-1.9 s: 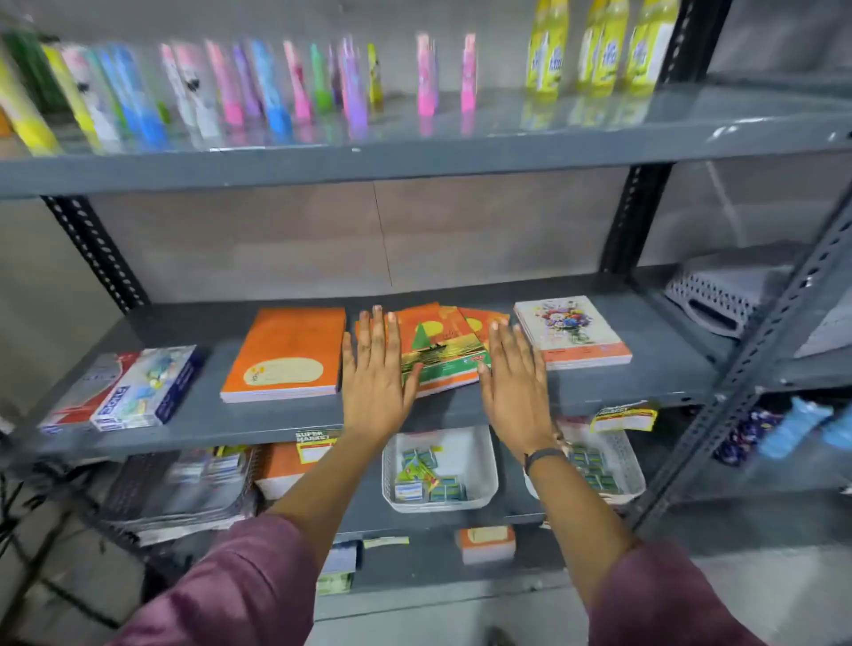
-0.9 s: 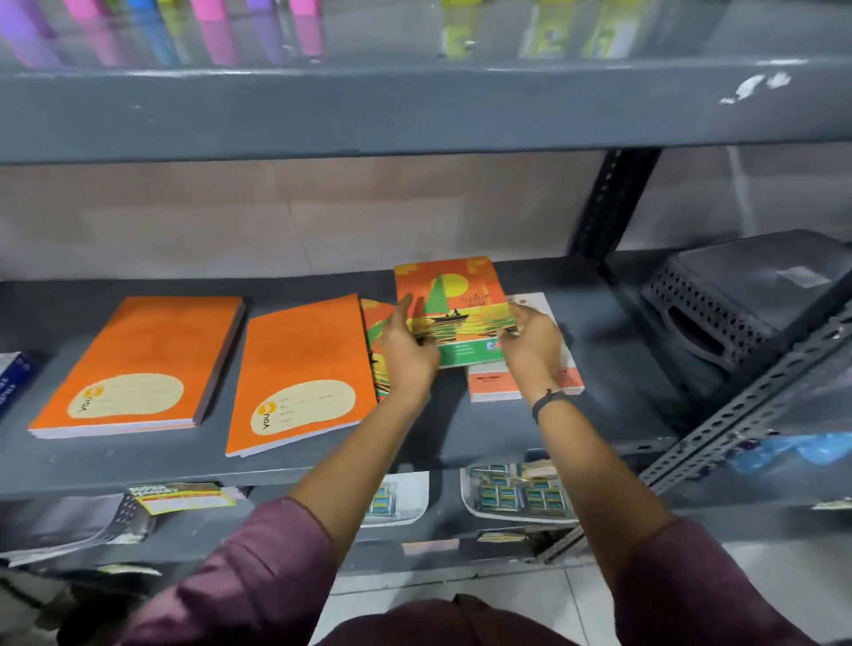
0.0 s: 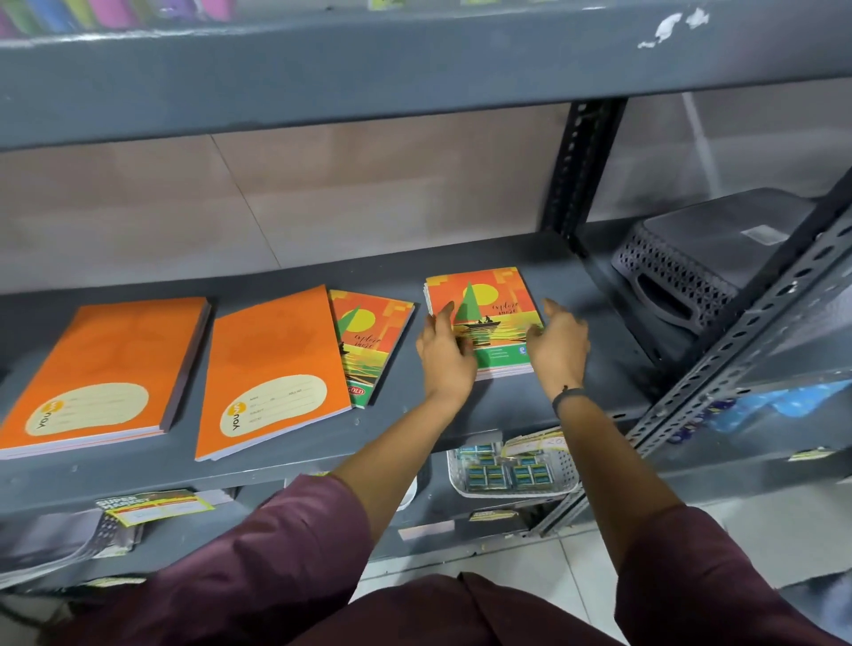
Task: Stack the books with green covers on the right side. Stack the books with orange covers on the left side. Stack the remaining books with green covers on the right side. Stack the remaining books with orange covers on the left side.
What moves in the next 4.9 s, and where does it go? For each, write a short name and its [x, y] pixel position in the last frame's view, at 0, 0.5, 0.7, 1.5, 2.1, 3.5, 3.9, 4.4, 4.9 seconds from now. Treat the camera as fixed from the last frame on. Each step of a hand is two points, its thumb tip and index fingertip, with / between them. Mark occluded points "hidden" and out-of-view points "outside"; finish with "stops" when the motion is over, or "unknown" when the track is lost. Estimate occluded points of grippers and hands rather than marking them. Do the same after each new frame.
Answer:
orange notebook: [270, 370] [274, 363] [272, 364] [109, 359] [113, 366] stops
green sailboat-cover notebook: [365, 342] [365, 342] [365, 342] [365, 342] [365, 342] [480, 314] [481, 316] [494, 314] [494, 314]
orange notebook: hidden hidden hidden [280, 364] [280, 364] [280, 364] [280, 364] [284, 362] [273, 341]
left hand: [453, 339]/[444, 303] [240, 382]/[217, 382] [207, 382]/[211, 380] [32, 373]/[47, 360] [114, 350]/[137, 324] [441, 341]/[436, 326] [439, 342]/[437, 330] [243, 401]/[223, 395] [186, 375]/[192, 345]
right hand: [533, 320]/[532, 302] [323, 353]/[335, 340] [316, 352]/[332, 341] [170, 371]/[187, 352] [260, 329]/[278, 311] [532, 330]/[515, 297] [535, 322]/[523, 292] [312, 366]/[336, 347] [311, 359]/[311, 349]

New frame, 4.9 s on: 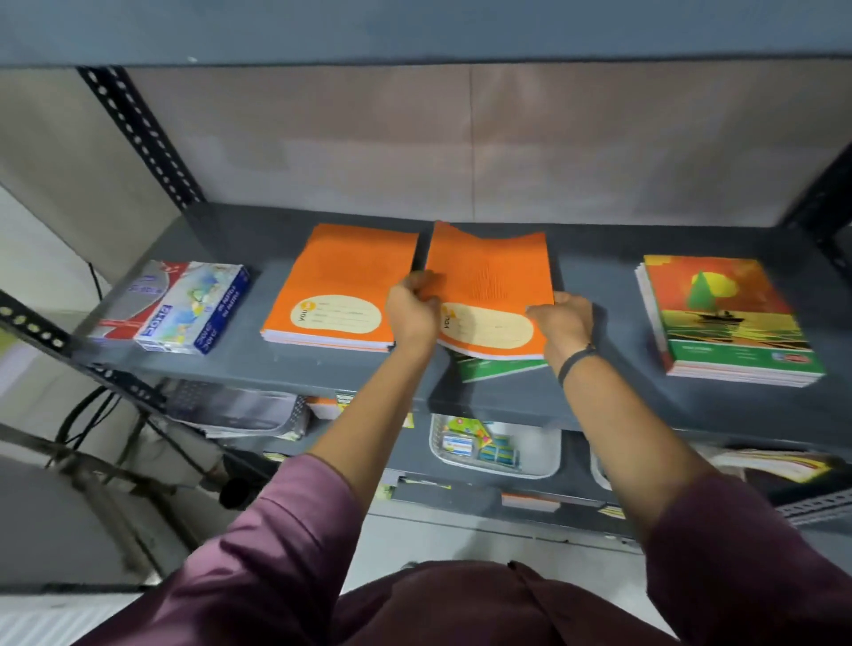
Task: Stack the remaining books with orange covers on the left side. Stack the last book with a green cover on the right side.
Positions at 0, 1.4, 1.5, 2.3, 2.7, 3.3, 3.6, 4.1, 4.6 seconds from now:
orange notebook: [489, 290] [347, 281] stops
green sailboat-cover notebook: [498, 365] [498, 365] [498, 365] [563, 306] [665, 263] [752, 311] [750, 311] [746, 309] [736, 308]
left hand: [426, 305]/[430, 279] [284, 283]/[278, 260] [358, 300]/[366, 266] [513, 312]/[502, 301] [599, 277]/[610, 253] [695, 314]/[680, 302] [725, 378]/[682, 335] [714, 375]/[676, 335] [714, 374]/[673, 339]
right hand: [527, 315]/[525, 306] [422, 289]/[438, 265] [493, 299]/[503, 278] [595, 315]/[588, 272] [683, 278]/[697, 246] [783, 333]/[799, 306] [777, 393]/[779, 351] [784, 388]/[811, 360] [784, 385]/[816, 357]

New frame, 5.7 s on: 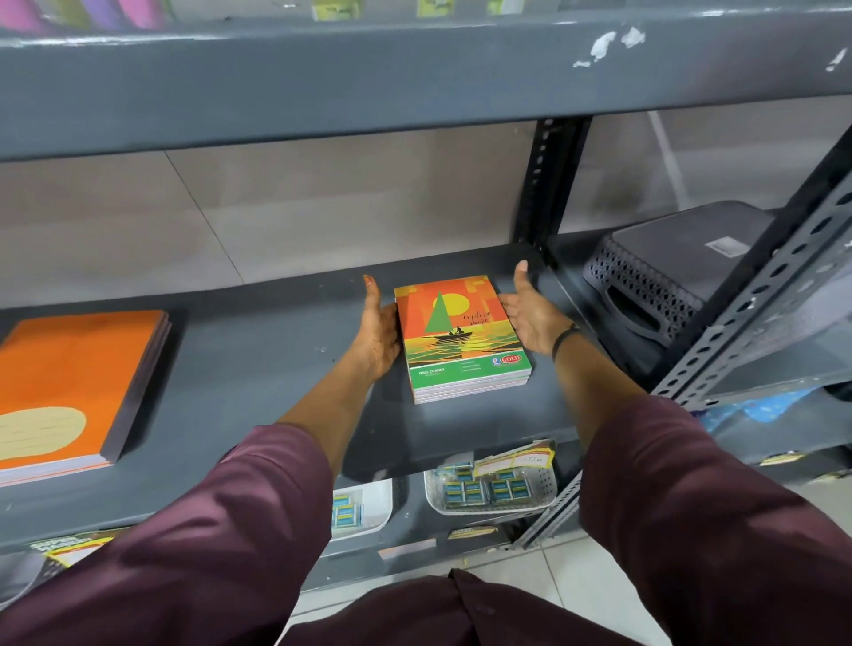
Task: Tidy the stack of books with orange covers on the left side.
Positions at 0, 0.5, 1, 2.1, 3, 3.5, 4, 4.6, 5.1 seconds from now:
orange notebook: [60, 388] [60, 388] [60, 388] [61, 389] [28, 392] [41, 390] [24, 391] [56, 388] [129, 383]
stack of orange notebooks: [53, 473] [53, 473] [53, 473] [39, 473] [8, 477] [22, 474] outside [11, 479] [90, 471]
left hand: [368, 278]/[411, 306] [284, 321]/[299, 324] outside outside/[14, 361] outside outside outside outside outside/[65, 420]
right hand: [520, 263]/[484, 306] [357, 257]/[338, 299] [129, 363]/[134, 394] [122, 312]/[138, 350] [48, 469]/[94, 409] [89, 478]/[105, 376] [56, 479]/[90, 381] [119, 381]/[122, 388] [174, 372]/[224, 373]

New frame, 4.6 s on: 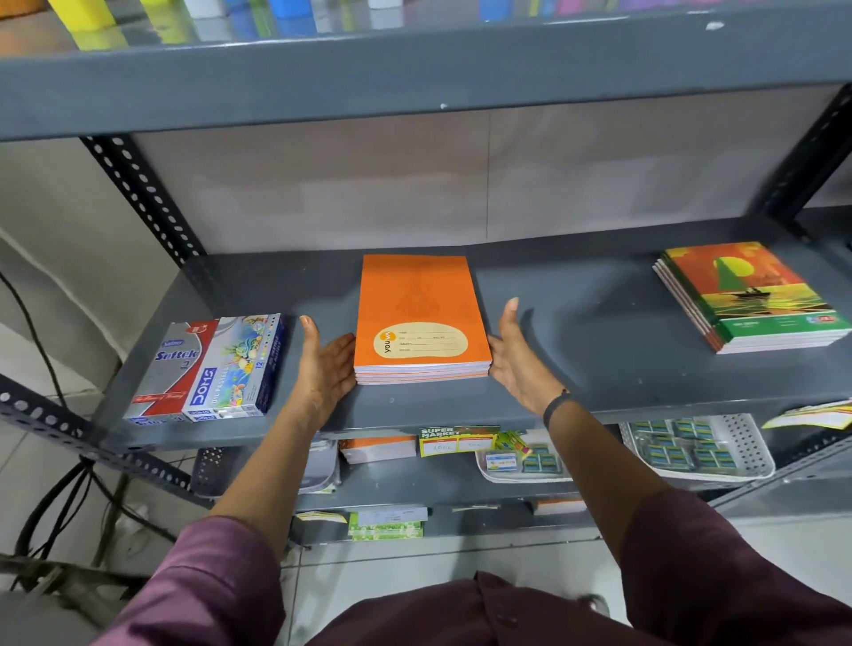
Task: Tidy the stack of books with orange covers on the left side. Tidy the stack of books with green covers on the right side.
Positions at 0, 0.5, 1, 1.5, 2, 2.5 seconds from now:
orange notebook: [419, 310] [475, 311] [488, 310] stops
stack of orange notebooks: [422, 374] [483, 375] [517, 373] stops
left hand: [310, 315]/[357, 336] [378, 318]/[408, 339] [474, 301]/[467, 288] [713, 326]/[689, 314] [733, 319]/[681, 313] [718, 321]/[668, 324]
right hand: [515, 303]/[470, 315] [581, 296]/[541, 311] [634, 281]/[608, 286] [811, 286]/[792, 275] outside/[848, 288] outside/[821, 269]

